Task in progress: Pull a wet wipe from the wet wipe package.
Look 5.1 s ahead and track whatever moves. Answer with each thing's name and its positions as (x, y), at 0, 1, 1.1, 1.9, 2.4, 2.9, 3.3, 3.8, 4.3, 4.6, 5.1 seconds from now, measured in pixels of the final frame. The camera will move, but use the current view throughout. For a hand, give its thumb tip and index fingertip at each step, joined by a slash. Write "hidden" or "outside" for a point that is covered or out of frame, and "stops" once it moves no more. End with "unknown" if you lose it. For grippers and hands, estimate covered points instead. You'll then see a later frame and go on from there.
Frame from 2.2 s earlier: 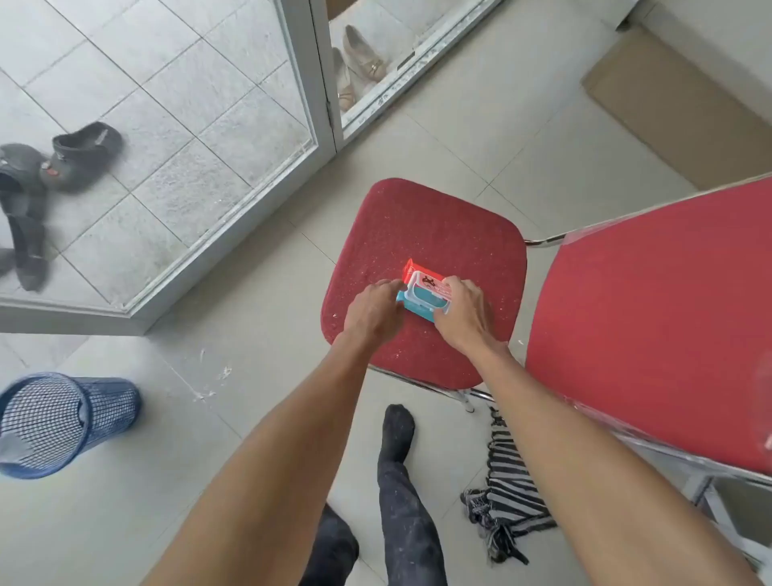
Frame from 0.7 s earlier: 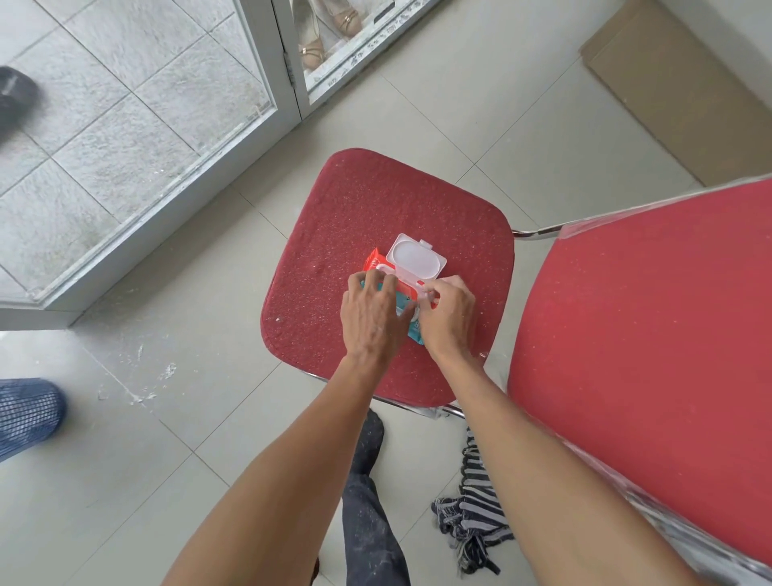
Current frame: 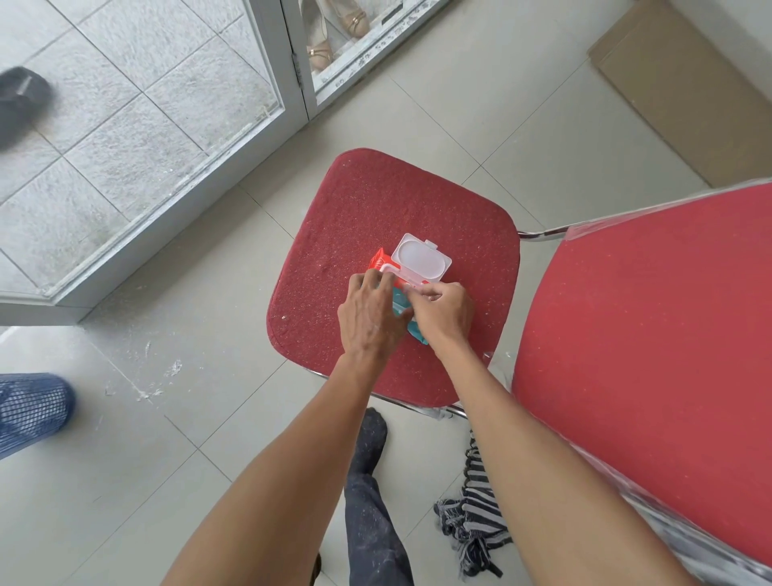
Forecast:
red and teal wet wipe package: (407, 294) (399, 285) (398, 283) (399, 290) (398, 292) (400, 297) (405, 301) (410, 306) (406, 311) (390, 325) (390, 325)
white wet wipe: hidden hidden hidden hidden hidden (398, 290) (410, 287) (426, 278) (426, 288) (409, 285) (394, 306)
left hand: (412, 310)/(390, 276) (382, 283)/(380, 285) (382, 281)/(380, 284) (380, 279)/(378, 288) (382, 277)/(381, 287) (382, 284)/(382, 291) (392, 290)/(386, 291) (409, 304)/(391, 287) (381, 305)/(396, 290) (379, 307)/(386, 276) (393, 311)/(382, 319)
right hand: (405, 286)/(410, 294) (402, 284)/(405, 292) (402, 282)/(403, 289) (396, 288)/(398, 287) (411, 294)/(405, 296) (400, 289)/(400, 294) (426, 281)/(420, 279) (455, 265)/(452, 264) (457, 272)/(454, 269) (436, 269)/(433, 264) (394, 299)/(434, 265)

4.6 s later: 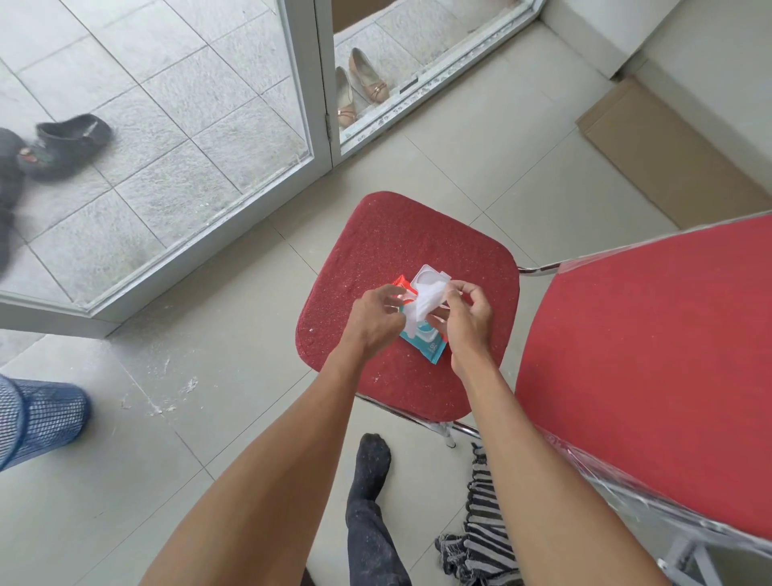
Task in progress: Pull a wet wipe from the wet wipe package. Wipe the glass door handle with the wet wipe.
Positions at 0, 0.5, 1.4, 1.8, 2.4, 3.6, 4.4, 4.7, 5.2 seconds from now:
white wet wipe: (426, 302) (413, 319) (388, 338) (340, 297) outside hidden hidden hidden hidden
left hand: (400, 319)/(406, 294) (412, 323)/(402, 330) (379, 339)/(393, 336) (303, 339)/(323, 331) unknown
right hand: (449, 289)/(447, 285) (414, 312)/(446, 287) (402, 327)/(401, 336) (349, 302)/(369, 280) outside unknown

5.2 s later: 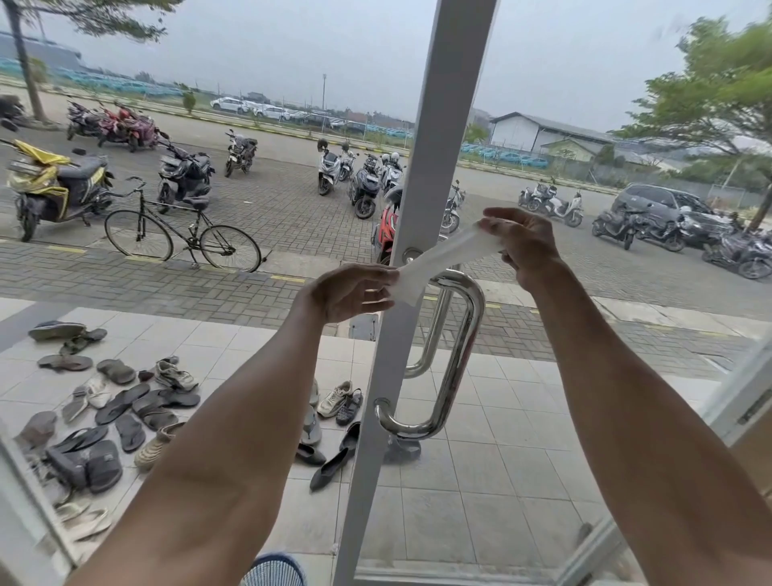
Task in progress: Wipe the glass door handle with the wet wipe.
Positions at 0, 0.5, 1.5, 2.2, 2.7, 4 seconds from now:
white wet wipe: (439, 259) (420, 248) (411, 279) (412, 292) (409, 304) (417, 303)
left hand: (397, 281)/(402, 276) (377, 258)/(382, 254) (388, 290)/(391, 272) (399, 251)/(390, 241) (391, 256)/(393, 253) (388, 272)/(398, 264)
right hand: (483, 223)/(482, 214) (464, 210)/(465, 202) (453, 266)/(464, 274) (405, 255)/(425, 257) (413, 259)/(414, 258) (427, 279)/(433, 272)

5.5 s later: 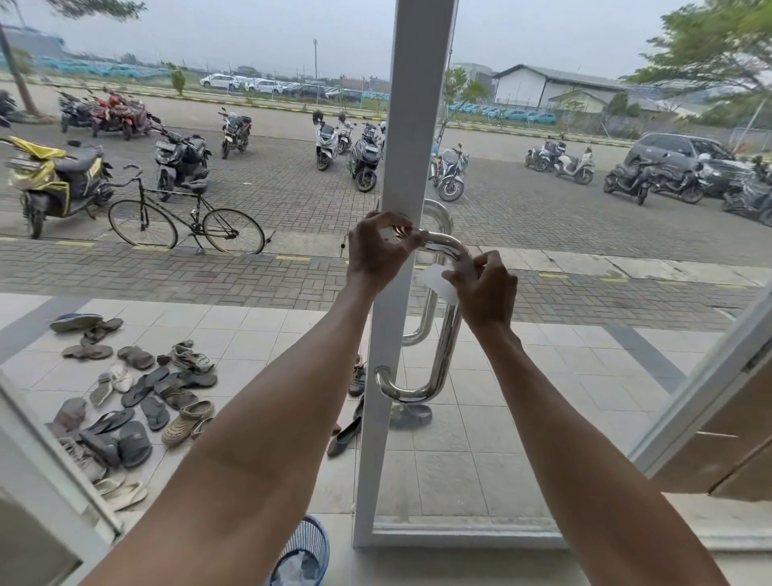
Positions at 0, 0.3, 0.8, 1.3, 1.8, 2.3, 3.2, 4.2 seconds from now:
white wet wipe: (438, 282) (443, 282) (449, 294) (436, 326) (437, 312) (445, 313) (444, 354) (405, 388)
right hand: (444, 268)/(470, 268) (445, 261)/(464, 261) (450, 268)/(459, 277) (440, 310)/(450, 316) (442, 299)/(453, 303) (446, 295)/(455, 296) (434, 344)/(442, 345) (407, 382)/(409, 391)

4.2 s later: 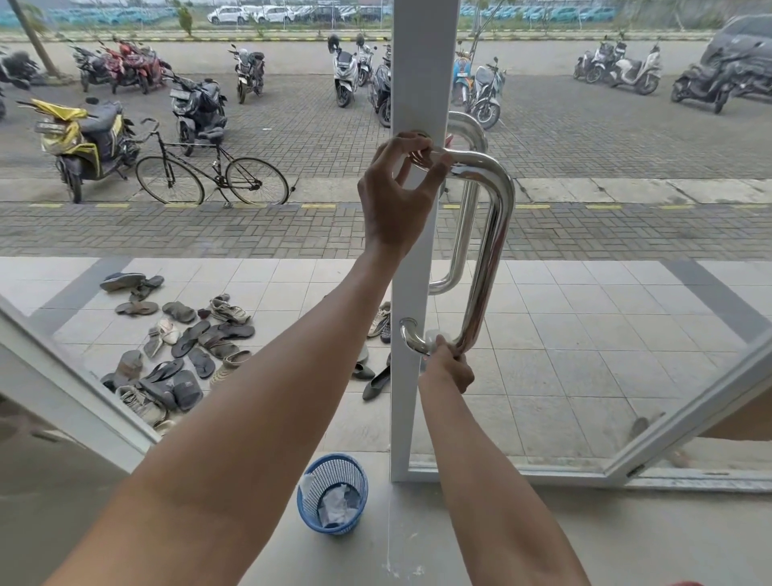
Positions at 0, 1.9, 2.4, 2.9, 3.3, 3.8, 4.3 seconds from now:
white wet wipe: (433, 342) (398, 329) (415, 337) (466, 340) (460, 301) (478, 223) (462, 201)
left hand: (441, 164)/(423, 156) (437, 166)/(419, 156) (440, 166)/(421, 157) (442, 161)/(423, 155) (445, 157)/(425, 154) (450, 156)/(431, 147) (442, 154)/(424, 141)
right hand: (435, 336)/(438, 345) (386, 342)/(396, 324) (431, 334)/(430, 351) (457, 334)/(470, 321) (466, 291)/(478, 281) (482, 200)/(494, 200) (446, 182)/(453, 145)

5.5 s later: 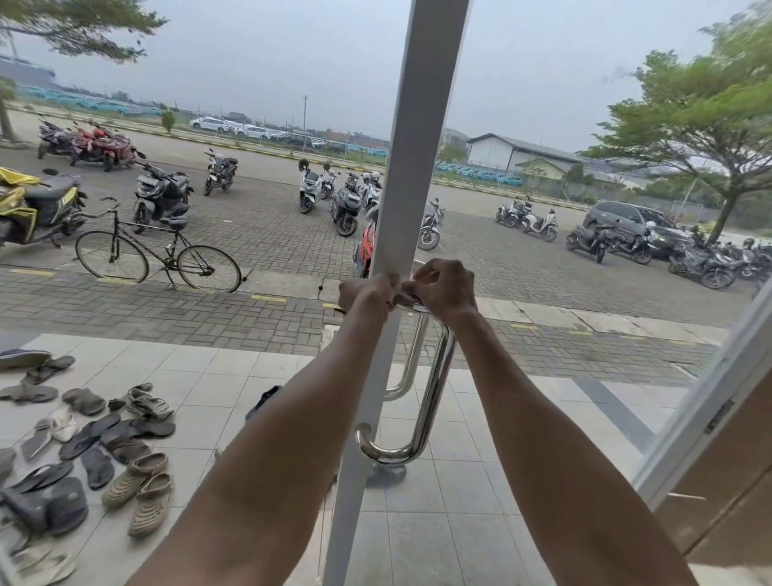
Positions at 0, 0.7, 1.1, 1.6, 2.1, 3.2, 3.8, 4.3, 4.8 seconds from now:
left hand: (407, 280)/(389, 291) (404, 284)/(389, 284) (403, 297)/(404, 297) (404, 284)/(405, 293) (404, 297)/(413, 295) (371, 316)/(373, 320) (369, 308)/(370, 318) unknown
right hand: (402, 284)/(416, 279) (414, 294)/(412, 292) (417, 292)/(414, 295) (421, 295)/(421, 299) (429, 289)/(424, 291) (386, 307)/(389, 310) (378, 300)/(397, 306) (375, 293)/(390, 296) (401, 302)/(399, 305)

